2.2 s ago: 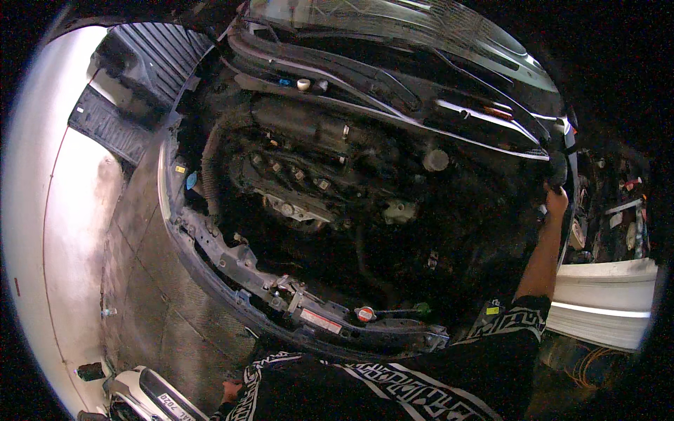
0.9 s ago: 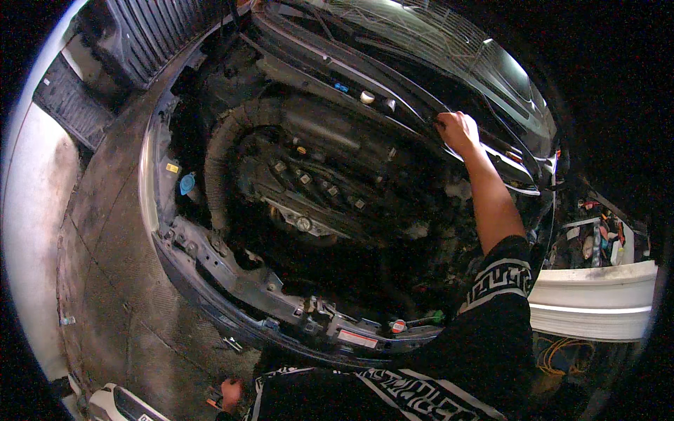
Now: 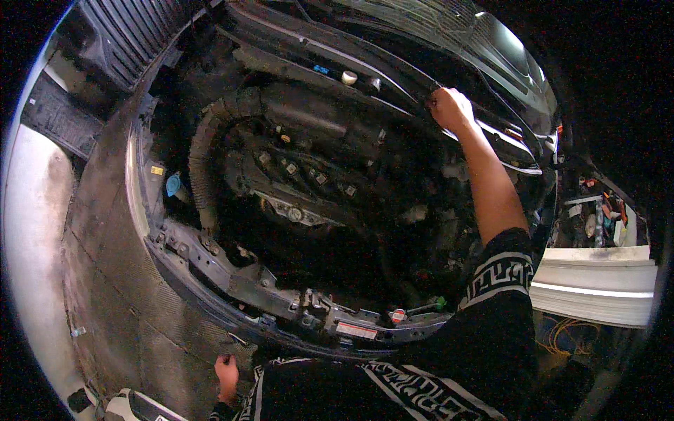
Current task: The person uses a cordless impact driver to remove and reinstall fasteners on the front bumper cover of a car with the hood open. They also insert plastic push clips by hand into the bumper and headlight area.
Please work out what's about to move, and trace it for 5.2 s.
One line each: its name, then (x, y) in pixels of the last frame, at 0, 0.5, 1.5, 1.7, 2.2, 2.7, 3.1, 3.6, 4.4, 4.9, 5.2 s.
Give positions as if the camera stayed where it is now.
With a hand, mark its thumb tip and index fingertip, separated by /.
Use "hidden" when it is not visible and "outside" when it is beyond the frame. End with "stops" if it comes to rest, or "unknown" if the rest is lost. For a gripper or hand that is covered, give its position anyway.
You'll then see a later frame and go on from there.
small metal bolt: (434, 99) (429, 97) hidden hidden (337, 325) (353, 339) (354, 332) (357, 329) stops
left hand: (230, 356)/(229, 357) (241, 368)/(240, 373) (394, 148)/(391, 137) (412, 157)/(408, 142) (337, 328)/(335, 321) (336, 344)/(336, 328) (343, 341)/(344, 320) (347, 339)/(348, 319) (346, 336)/(348, 321) (347, 338)/(348, 320) (347, 337)/(345, 325)
right hand: (432, 104)/(435, 103) (433, 105)/(436, 102) (436, 105)/(437, 105) (430, 125)/(434, 125) (341, 333)/(340, 321) (354, 343)/(355, 335) (356, 337)/(357, 331) (358, 333)/(364, 329) (353, 328)/(365, 332) (355, 332)/(363, 331) (359, 331)/(365, 330)

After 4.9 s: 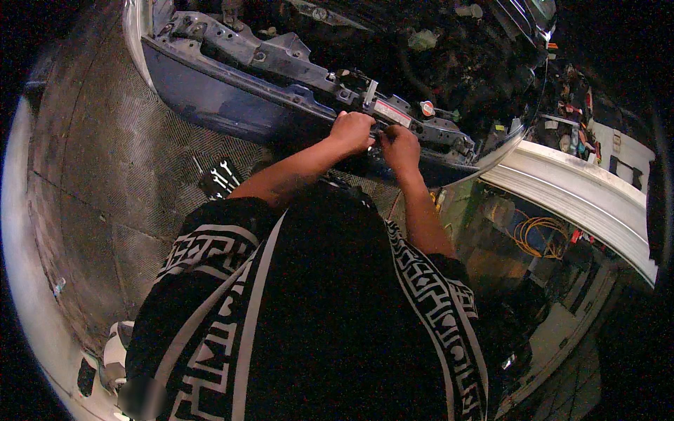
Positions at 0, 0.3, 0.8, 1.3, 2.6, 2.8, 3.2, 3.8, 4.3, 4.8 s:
dark cordless impact driver: hidden hidden hidden hidden (542, 57) (535, 52) (557, 73) (437, 181) (433, 151) (429, 148)
left hand: (371, 143)/(370, 124) (371, 142)/(368, 128) (368, 139)/(368, 127) (370, 140)/(365, 129) (350, 151)/(345, 146) (349, 154)/(345, 148) (361, 151)/(353, 137) (372, 150)/(374, 133) stops
right hand: (382, 133)/(389, 134) (383, 135)/(388, 135) (377, 129)/(384, 135) (392, 135)/(392, 130) (523, 57)/(526, 64) (517, 48)/(517, 54) (546, 76)/(541, 74) (422, 195)/(424, 195) (418, 173)/(423, 153) (420, 173)/(419, 147)

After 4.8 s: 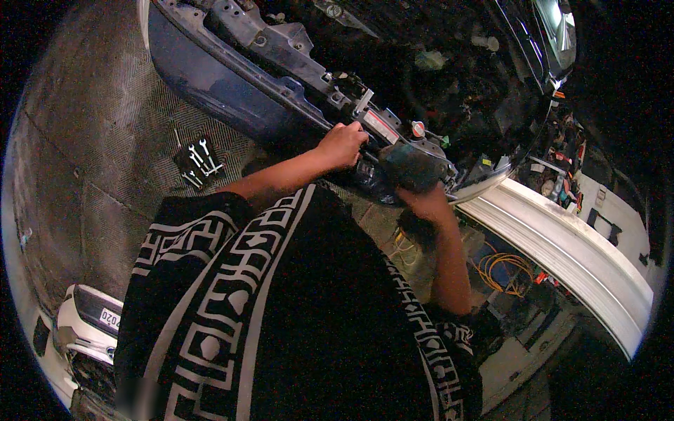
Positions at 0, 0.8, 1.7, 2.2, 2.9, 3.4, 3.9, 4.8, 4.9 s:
dark cordless impact driver: (411, 168) (415, 168) (412, 167) (470, 172) (528, 99) (529, 92) (538, 100) (532, 118) (532, 118)
left hand: (355, 157)/(363, 139) (357, 157)/(366, 137) (355, 155)/(366, 138) (350, 157)/(357, 145) (347, 167)/(340, 144) (344, 167)/(334, 137) (347, 165)/(344, 143) (285, 87)/(281, 71) (270, 76)/(266, 61)
right hand: (397, 191)/(401, 165) (394, 191)/(397, 168) (396, 191)/(402, 164) (456, 193)/(467, 165) (515, 97)/(520, 103) (516, 93)/(521, 97) (521, 103)/(529, 103) (418, 153)/(424, 138) (412, 145)/(419, 128)

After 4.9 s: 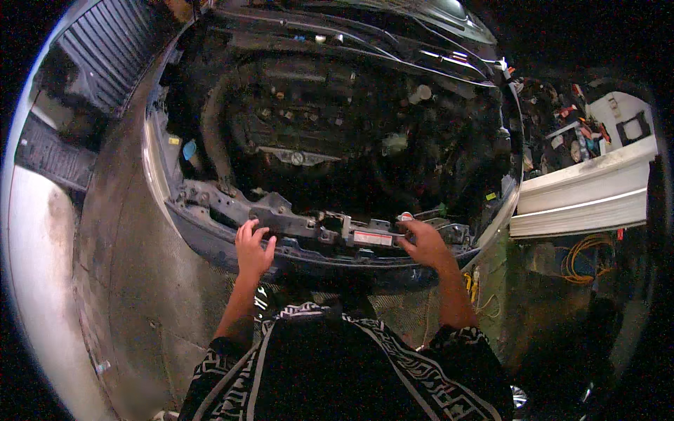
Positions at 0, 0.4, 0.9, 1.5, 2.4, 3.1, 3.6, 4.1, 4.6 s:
black plastic push clip: hidden hidden hidden (370, 34) (301, 240) (247, 255) (225, 212) (222, 215) (220, 210)
left hand: (273, 239)/(266, 229) (250, 221)/(244, 220) (250, 227)/(244, 229) (249, 226)/(244, 226) (298, 255)/(291, 245) (249, 266)/(237, 260) (207, 232)/(192, 210) (194, 209)/(173, 202) (193, 208)/(174, 200)
right hand: (400, 238)/(400, 222) (408, 171)/(407, 151) (385, 47)/(377, 40) (370, 40)/(368, 34) (310, 243)/(305, 235) (252, 253)/(251, 250) (222, 217)/(229, 210) (224, 218)/(225, 210) (223, 215)/(220, 212)

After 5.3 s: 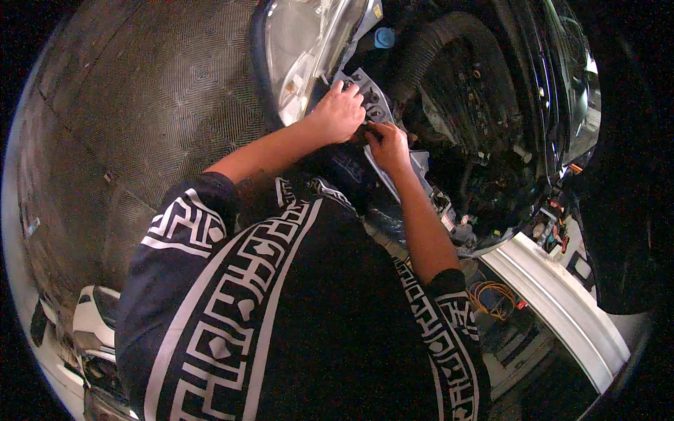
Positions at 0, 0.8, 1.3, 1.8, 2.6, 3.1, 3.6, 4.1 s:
black plastic push clip: (366, 126) (366, 128) (365, 129) (353, 108) (341, 105) (338, 105) (341, 105) hidden
left hand: (348, 126)/(351, 114) (355, 117)/(358, 114) (351, 125)/(359, 114) (333, 100)/(313, 83) (333, 102)/(312, 84) (333, 101)/(312, 84) (328, 105)/(314, 86) (325, 102)/(311, 84)
right hand: (366, 134)/(371, 130) (364, 128)/(364, 130) (364, 133)/(370, 128) (356, 115)/(359, 107) (345, 113)/(346, 109) (345, 117)/(342, 108) (346, 110)/(346, 108) (344, 95)/(343, 96)

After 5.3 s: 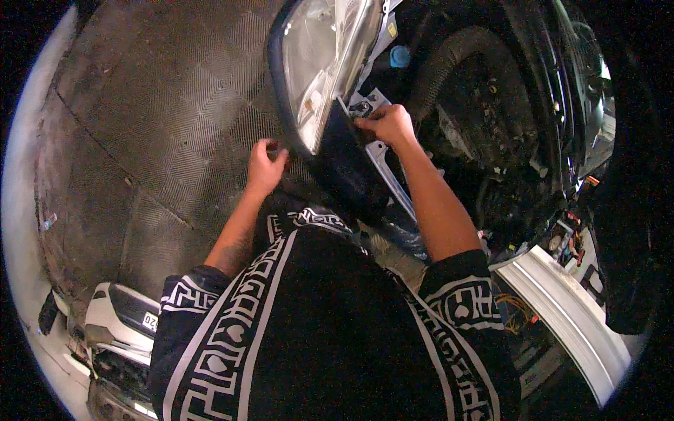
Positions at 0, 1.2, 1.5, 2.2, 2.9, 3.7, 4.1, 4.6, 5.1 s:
black plastic push clip: hidden hidden hidden (556, 134) (557, 137) (559, 141) (429, 245) (427, 282) (449, 302)
left hand: (284, 151)/(272, 142) (333, 125)/(328, 116) (335, 125)/(331, 116) (268, 246)/(259, 248) (264, 244)/(256, 245) (303, 224)/(291, 221) (429, 248)/(428, 239) (427, 282)/(425, 277) (447, 304)/(447, 300)
right hand: (357, 124)/(374, 124) (427, 264)/(425, 266) (502, 227)/(504, 225) (557, 138)/(554, 134) (549, 129)/(548, 128) (560, 142)/(558, 140) (427, 254)/(429, 248) (427, 287)/(426, 281) (446, 305)/(448, 301)

